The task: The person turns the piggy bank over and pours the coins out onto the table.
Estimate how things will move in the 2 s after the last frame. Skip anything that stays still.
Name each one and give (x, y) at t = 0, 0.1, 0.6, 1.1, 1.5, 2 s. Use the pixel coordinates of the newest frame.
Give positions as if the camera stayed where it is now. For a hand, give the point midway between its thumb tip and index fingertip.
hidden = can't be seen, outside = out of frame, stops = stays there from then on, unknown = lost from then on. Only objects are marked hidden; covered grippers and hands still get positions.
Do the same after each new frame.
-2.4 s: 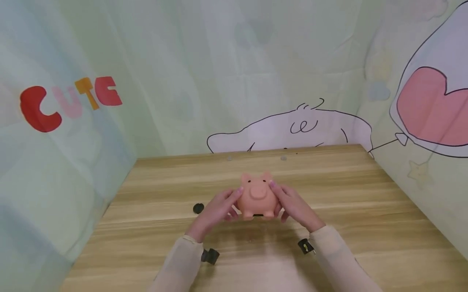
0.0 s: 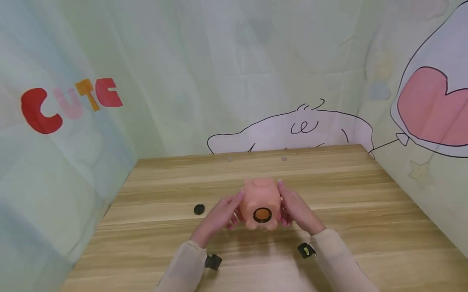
pink piggy bank: (261, 204) (260, 203) (256, 192) (256, 194) (253, 201) (253, 206)
left hand: (237, 200) (236, 199) (234, 191) (236, 189) (237, 195) (236, 200)
right hand: (267, 197) (266, 196) (261, 187) (259, 189) (256, 196) (254, 200)

